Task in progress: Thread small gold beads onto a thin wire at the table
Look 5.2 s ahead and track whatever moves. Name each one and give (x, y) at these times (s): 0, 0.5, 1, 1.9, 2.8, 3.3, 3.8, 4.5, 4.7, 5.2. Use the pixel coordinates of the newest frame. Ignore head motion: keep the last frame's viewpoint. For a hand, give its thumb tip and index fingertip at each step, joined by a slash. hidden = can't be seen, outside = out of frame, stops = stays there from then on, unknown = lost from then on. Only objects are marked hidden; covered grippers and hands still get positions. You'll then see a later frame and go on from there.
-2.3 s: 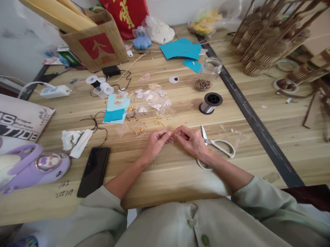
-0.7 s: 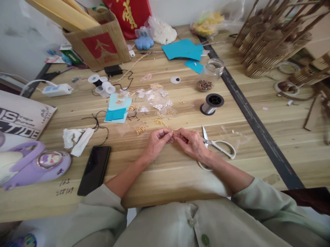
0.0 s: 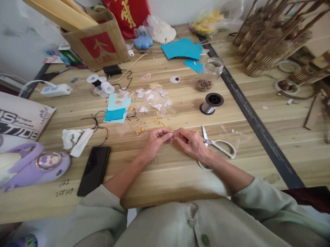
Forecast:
right hand: (176, 139)/(174, 139) (175, 141)/(174, 143) (175, 140)/(172, 136) (171, 139)/(173, 139) (175, 136)/(176, 136) (175, 138)/(175, 139) (177, 138)/(176, 140) (176, 135)/(175, 134) (177, 134)/(172, 126) (175, 135)/(175, 135)

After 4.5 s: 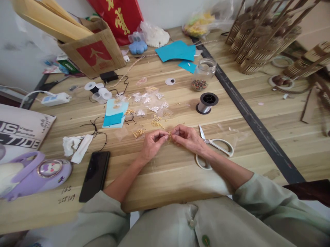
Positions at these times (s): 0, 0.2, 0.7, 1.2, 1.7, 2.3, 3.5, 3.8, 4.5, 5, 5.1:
left hand: (169, 137)/(169, 136) (170, 138)/(171, 136) (169, 136)/(170, 138) (171, 137)/(170, 140) (171, 138)/(171, 138) (170, 137)/(170, 138) (169, 139)/(170, 141) (169, 139)/(170, 141) (164, 132)/(164, 135) (162, 133)/(161, 131) (163, 133)/(161, 132)
right hand: (173, 137)/(172, 135) (173, 136)/(169, 128) (172, 137)/(172, 136) (173, 135)/(173, 136) (172, 135)/(173, 136) (172, 138)/(173, 136) (174, 140)/(173, 142) (175, 140)/(175, 143) (173, 138)/(172, 141) (171, 148)/(172, 152) (172, 151)/(172, 154)

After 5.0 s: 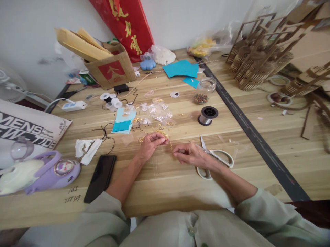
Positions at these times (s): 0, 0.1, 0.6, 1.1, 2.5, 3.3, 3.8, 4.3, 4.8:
thin wire with gold beads: (171, 144) (171, 144) (172, 143) (174, 143) (174, 141) (176, 142) (177, 142) (176, 145) (174, 145)
left hand: (166, 140)/(165, 139) (167, 141)/(165, 140) (168, 143)/(166, 142) (170, 145)/(168, 145) (171, 146)/(168, 146) (171, 145)/(169, 146) (175, 147)/(171, 148) (170, 150)/(169, 153) (167, 149)/(168, 151)
right hand: (174, 155)/(175, 160) (174, 158)/(174, 161) (179, 144)/(179, 144) (178, 143)/(178, 144) (182, 139)/(179, 139) (183, 139)/(182, 141) (189, 136)/(187, 136) (188, 139)/(185, 141) (183, 141)/(180, 141)

